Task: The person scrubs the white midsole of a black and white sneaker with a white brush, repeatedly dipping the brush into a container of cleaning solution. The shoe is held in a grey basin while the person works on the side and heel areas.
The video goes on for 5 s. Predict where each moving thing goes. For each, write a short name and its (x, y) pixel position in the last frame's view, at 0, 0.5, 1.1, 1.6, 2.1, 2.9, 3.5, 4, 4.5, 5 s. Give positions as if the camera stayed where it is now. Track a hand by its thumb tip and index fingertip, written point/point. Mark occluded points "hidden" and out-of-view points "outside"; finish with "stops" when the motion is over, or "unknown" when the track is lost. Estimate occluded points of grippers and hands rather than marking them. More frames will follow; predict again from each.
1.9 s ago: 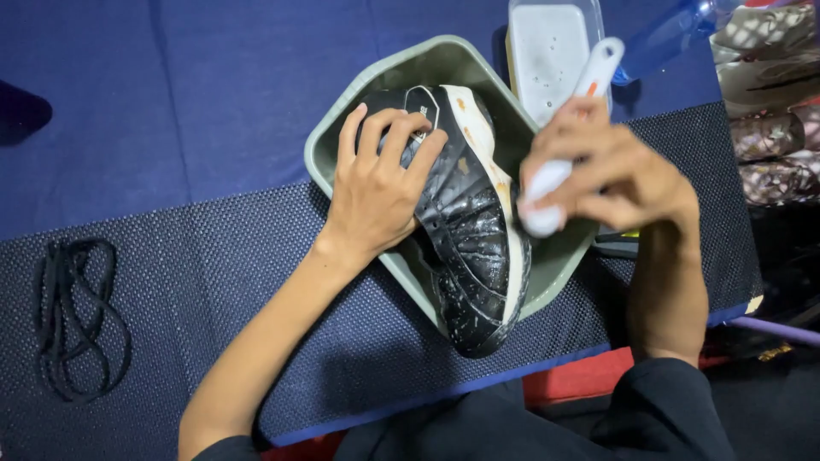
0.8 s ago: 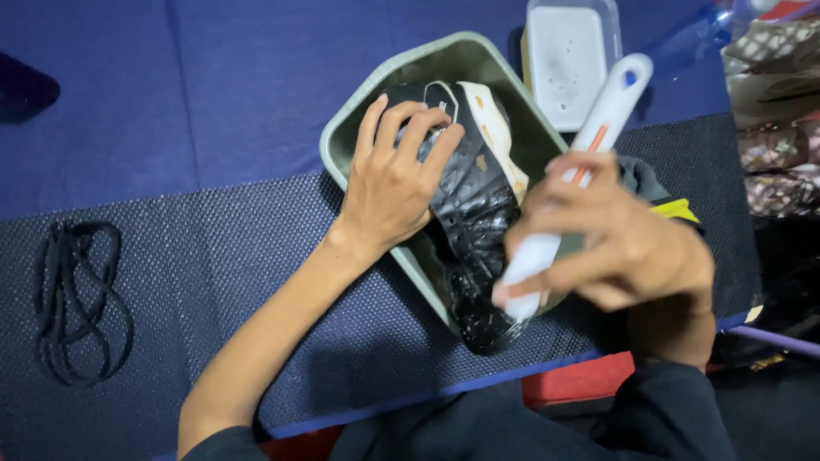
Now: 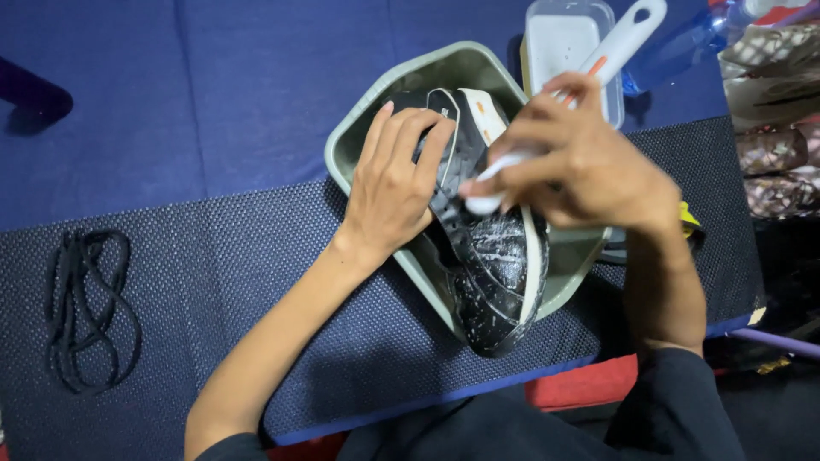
black and white sneaker: (482, 220) (480, 214) (483, 212) (481, 212) (481, 209) (480, 210) (477, 216) (467, 227) stops
white scrub brush: (566, 108) (549, 129) (615, 146) (596, 141) (602, 142) (598, 123) (729, 122) (711, 147) stops
blue spray bottle: (692, 44) (692, 44) (692, 44) (692, 44) (692, 44) (692, 44) (692, 44) (692, 44) (761, 65) (595, 202)
left hand: (410, 160)/(447, 123) (412, 157)/(448, 124) (411, 155)/(449, 126) (413, 157)/(448, 128) (410, 154)/(447, 125) (411, 156)/(449, 125) (416, 146)/(449, 110) (440, 147)/(463, 125) (468, 178)/(458, 121) (461, 173)/(458, 126)
right hand: (508, 181)/(464, 190) (516, 215)/(464, 236) (580, 235)/(541, 226) (555, 217)/(542, 199) (578, 221)/(559, 217) (556, 189)/(545, 175) (700, 135)/(717, 94) (756, 36)/outside (778, 14)/(759, 36) (567, 231)/(530, 205)

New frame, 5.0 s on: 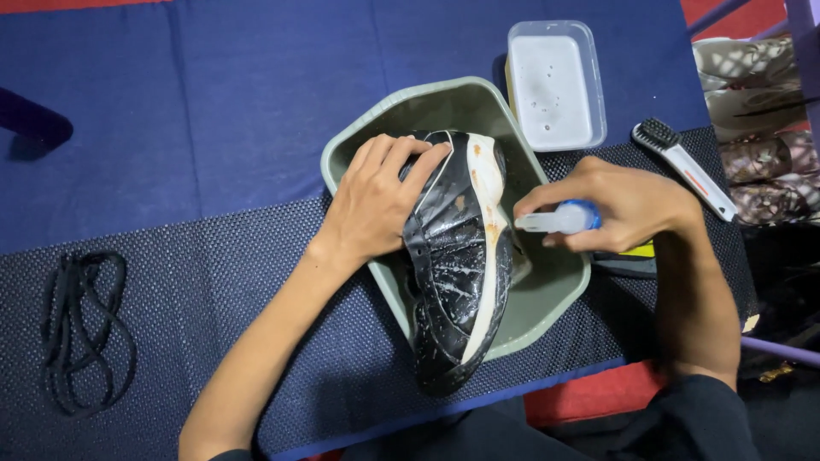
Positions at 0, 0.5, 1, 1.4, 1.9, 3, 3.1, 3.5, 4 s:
white scrub brush: (685, 168) (685, 168) (685, 168) (690, 151) (691, 157) (644, 110) (651, 111) (657, 95) (699, 30)
blue spray bottle: (574, 216) (729, 122) (690, 64) (678, 65) stops
left hand: (446, 191)/(442, 147) (418, 178)/(438, 144) (426, 179)/(439, 142) (415, 177)/(439, 145) (429, 178)/(439, 144) (420, 176)/(436, 146) (411, 175)/(437, 144) (422, 175)/(438, 144) (414, 178)/(436, 145)
right hand: (552, 244)/(515, 220) (759, 77)/(756, 27) (717, 11)/(733, 30) (656, 159)/(702, 125) (677, 174)/(685, 140) (567, 120)/(576, 79) (569, 117)/(579, 72) (578, 106)/(578, 75) (688, 34)/outside

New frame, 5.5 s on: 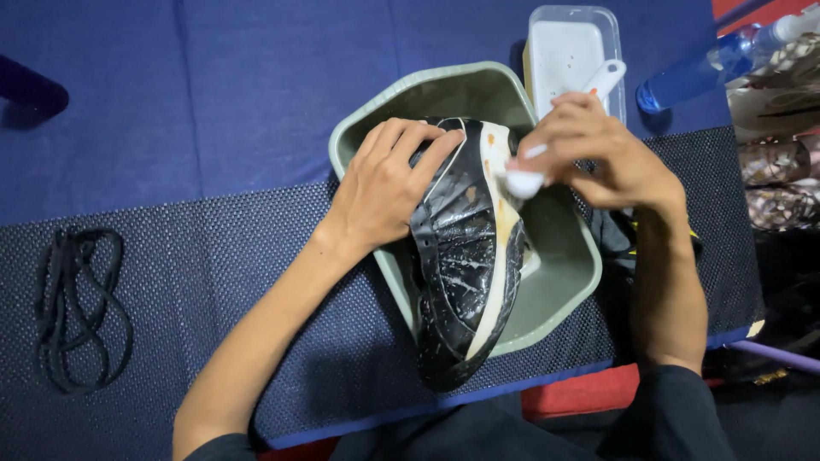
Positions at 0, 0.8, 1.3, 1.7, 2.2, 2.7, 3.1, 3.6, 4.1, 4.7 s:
white scrub brush: (566, 131) (594, 107) (590, 132) (596, 148) (601, 133) (581, 141) (586, 122) (590, 88) (572, 95) (581, 77)
left hand: (440, 172)/(453, 135) (410, 170)/(453, 133) (433, 170)/(455, 132) (447, 170)/(451, 129) (443, 170)/(451, 128) (450, 176)/(449, 131) (447, 174)/(450, 130) (414, 169)/(451, 128) (413, 170)/(450, 130) (402, 172)/(450, 126)
right hand: (561, 171)/(522, 173) (566, 139)/(533, 150) (549, 169)/(523, 191) (564, 168)/(511, 185) (562, 156)/(547, 177) (547, 169)/(517, 164) (557, 156)/(508, 158) (553, 132)/(507, 125) (543, 150)/(498, 141) (533, 123)/(491, 114)

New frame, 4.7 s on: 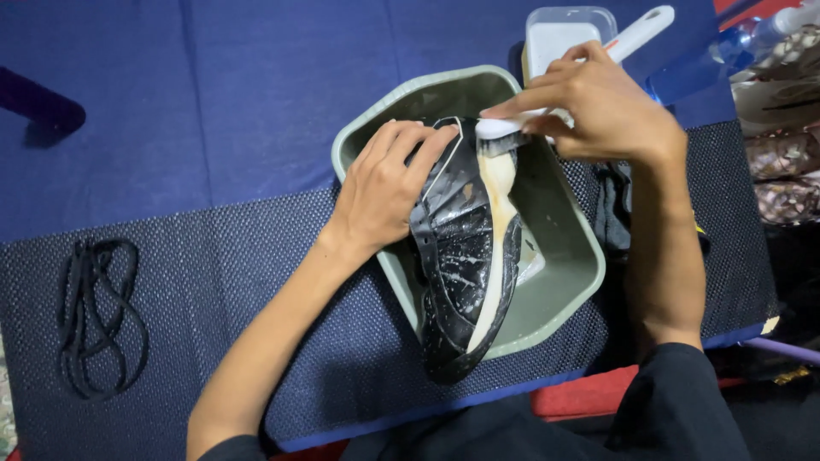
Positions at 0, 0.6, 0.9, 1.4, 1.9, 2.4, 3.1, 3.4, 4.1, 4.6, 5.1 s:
white scrub brush: (575, 77) (575, 105) (566, 121) (567, 136) (565, 129) (560, 143) (558, 145) (573, 106) (588, 92) (589, 86) (576, 102)
left hand: (403, 175)/(447, 128) (400, 173)/(448, 127) (401, 172)/(448, 129) (420, 169)/(449, 129) (404, 172)/(447, 130) (413, 169)/(448, 127) (408, 171)/(447, 129) (421, 168)/(446, 130) (451, 172)/(450, 128) (412, 168)/(447, 128) (429, 169)/(447, 129)
right hand: (530, 124)/(488, 116) (552, 154)/(509, 156) (551, 160)/(543, 183) (551, 192)/(527, 188) (538, 184)/(511, 174) (546, 193)/(512, 199) (547, 196)/(519, 203) (537, 154)/(506, 146) (545, 143)/(498, 137) (543, 133)/(490, 115) (524, 156)/(498, 147)

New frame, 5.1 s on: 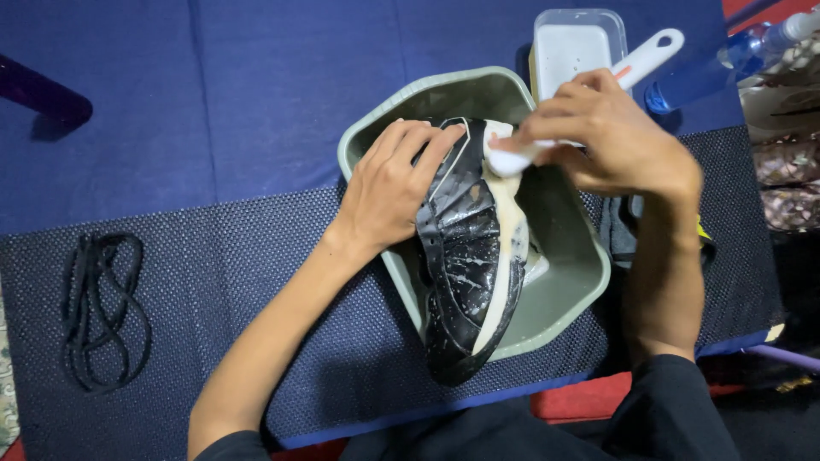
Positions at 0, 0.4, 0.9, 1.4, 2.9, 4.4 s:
white scrub brush: (586, 102) (592, 101) (608, 113) (624, 107) (595, 121) (605, 113)
left hand: (436, 168)/(456, 128) (455, 169)/(458, 126) (406, 173)/(457, 126) (458, 173)/(458, 127) (454, 169)/(458, 126) (424, 165)/(456, 123)
right hand: (532, 156)/(505, 147) (544, 143)/(506, 131) (558, 166)/(530, 163) (563, 156)/(547, 151) (555, 142)/(497, 127) (523, 147)/(507, 113)

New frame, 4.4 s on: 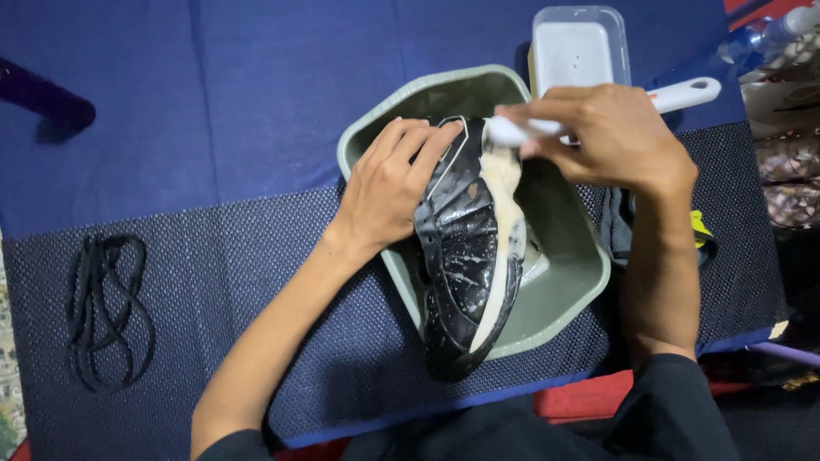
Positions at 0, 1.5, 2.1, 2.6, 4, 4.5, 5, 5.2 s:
white scrub brush: (602, 111) (611, 107) (608, 108) (592, 130) (590, 166) (613, 167) stops
right hand: (520, 147)/(504, 112) (548, 160)/(527, 126) (541, 148)/(522, 116) (543, 186)/(508, 154) (546, 231)/(504, 208) (561, 232)/(518, 206) (555, 229)/(516, 207) (558, 235)/(515, 209)

